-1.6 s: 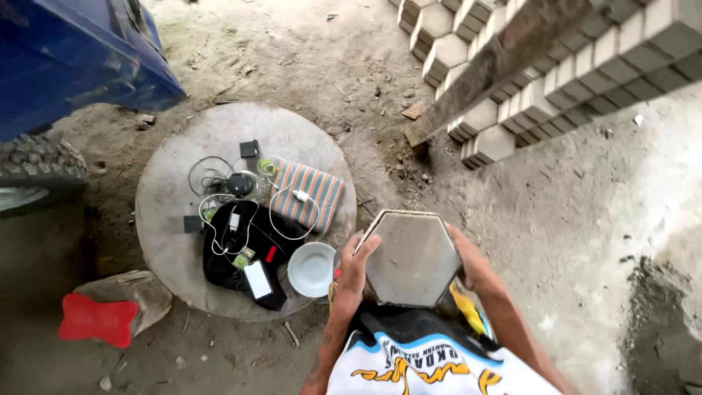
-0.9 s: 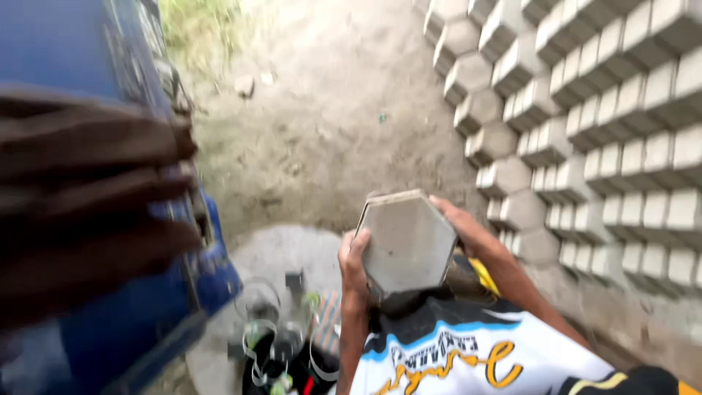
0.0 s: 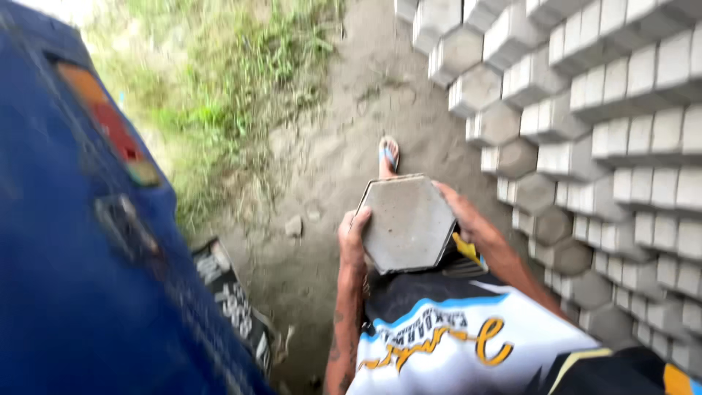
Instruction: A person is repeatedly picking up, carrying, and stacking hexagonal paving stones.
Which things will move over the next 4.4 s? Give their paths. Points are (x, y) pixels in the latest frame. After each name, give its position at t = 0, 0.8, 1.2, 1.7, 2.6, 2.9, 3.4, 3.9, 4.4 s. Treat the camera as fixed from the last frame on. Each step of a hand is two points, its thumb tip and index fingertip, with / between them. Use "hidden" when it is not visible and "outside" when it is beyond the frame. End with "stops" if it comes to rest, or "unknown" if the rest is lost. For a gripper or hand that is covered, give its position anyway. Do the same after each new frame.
light gray hexagonal paving stone: (405, 224) outside outside outside outside outside outside outside hidden
left hand: (369, 211)/(368, 218) outside outside outside outside outside outside (390, 68)/(424, 75) (473, 243)/(476, 250)
right hand: (434, 180)/(427, 198) outside outside outside outside outside outside (391, 121)/(403, 102) (459, 256)/(468, 242)

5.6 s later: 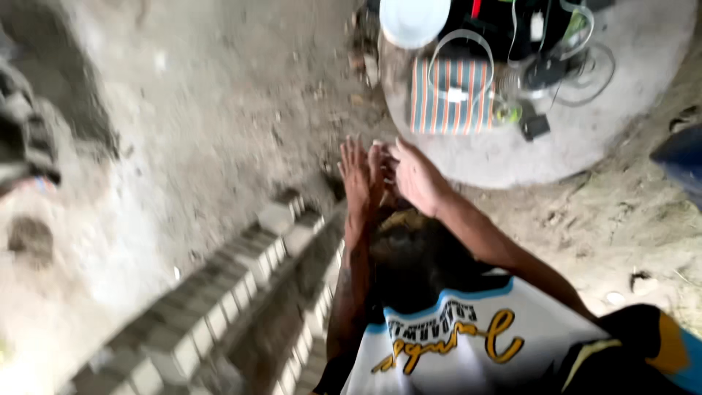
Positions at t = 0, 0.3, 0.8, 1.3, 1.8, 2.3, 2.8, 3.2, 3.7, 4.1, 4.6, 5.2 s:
left hand: (383, 151)/(368, 134) (369, 5)/outside outside outside unknown
right hand: (398, 128)/(381, 139) (332, 22)/outside outside outside outside unknown

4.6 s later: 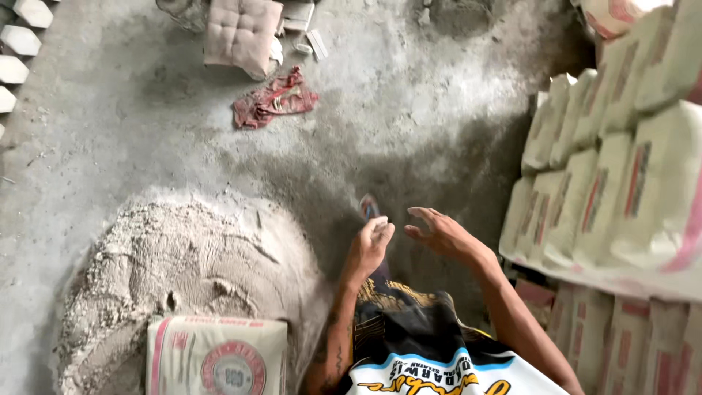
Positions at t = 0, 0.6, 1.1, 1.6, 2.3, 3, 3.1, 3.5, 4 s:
left hand: (395, 228)/(389, 221) outside outside outside outside outside outside outside outside
right hand: (404, 234)/(408, 214) outside outside outside outside outside outside outside outside

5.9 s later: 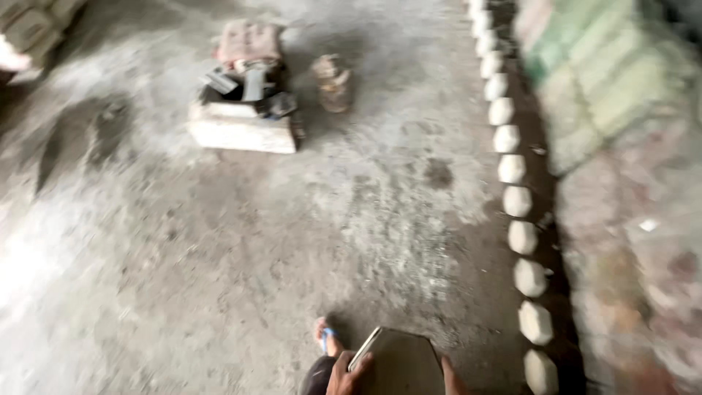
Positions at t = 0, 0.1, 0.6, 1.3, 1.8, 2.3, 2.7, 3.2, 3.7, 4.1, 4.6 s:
gray-brown hexagonal paving stone: (399, 366) (366, 349) (263, 255) (120, 98) (45, 15) outside outside outside outside outside outside
left hand: (371, 352)/(368, 359) (335, 340)/(334, 350) (220, 238)/(232, 256) (85, 100)/(105, 116) (20, 15)/(37, 37) outside outside outside outside outside outside
right hand: (448, 363)/(449, 376) (409, 320)/(415, 338) (296, 222)/(290, 239) (127, 71)/(130, 89) outside/(73, 5) outside outside outside outside outside outside

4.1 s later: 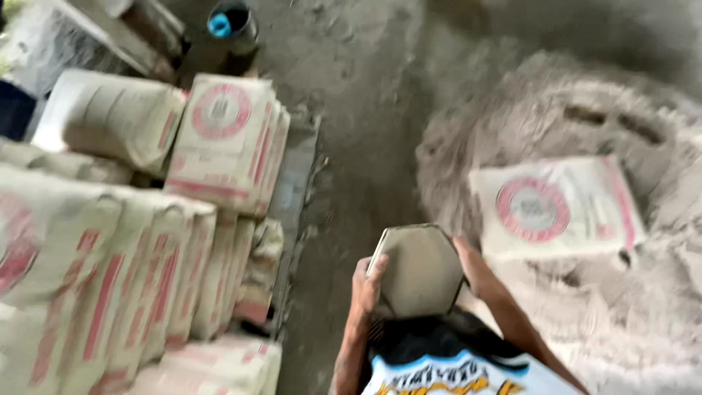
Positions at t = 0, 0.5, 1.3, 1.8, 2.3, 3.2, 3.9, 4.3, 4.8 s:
gray-brown hexagonal paving stone: (418, 271) (386, 56) outside outside outside outside outside outside outside
left hand: (388, 258)/(381, 263) (364, 67)/(359, 88) outside outside outside outside outside outside outside
right hand: (432, 224)/(434, 232) (409, 42)/(407, 68) outside outside outside outside outside outside outside

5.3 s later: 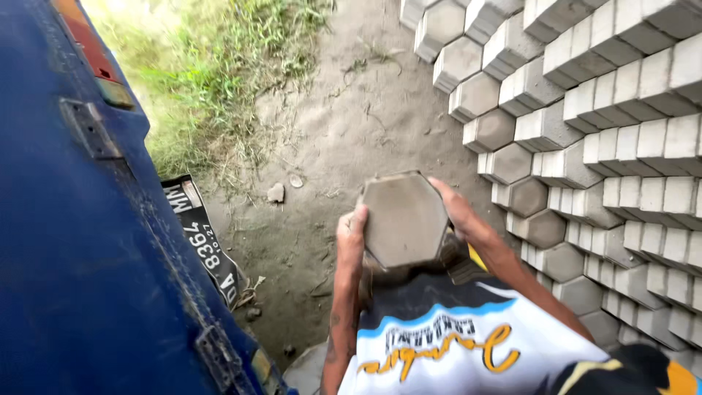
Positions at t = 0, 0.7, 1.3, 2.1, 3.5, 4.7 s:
gray-brown hexagonal paving stone: (404, 219) outside outside outside outside hidden
left hand: (365, 212)/(362, 222) outside outside outside outside (431, 171)/(394, 174)
right hand: (425, 183)/(419, 202) outside outside outside outside (402, 166)/(414, 181)

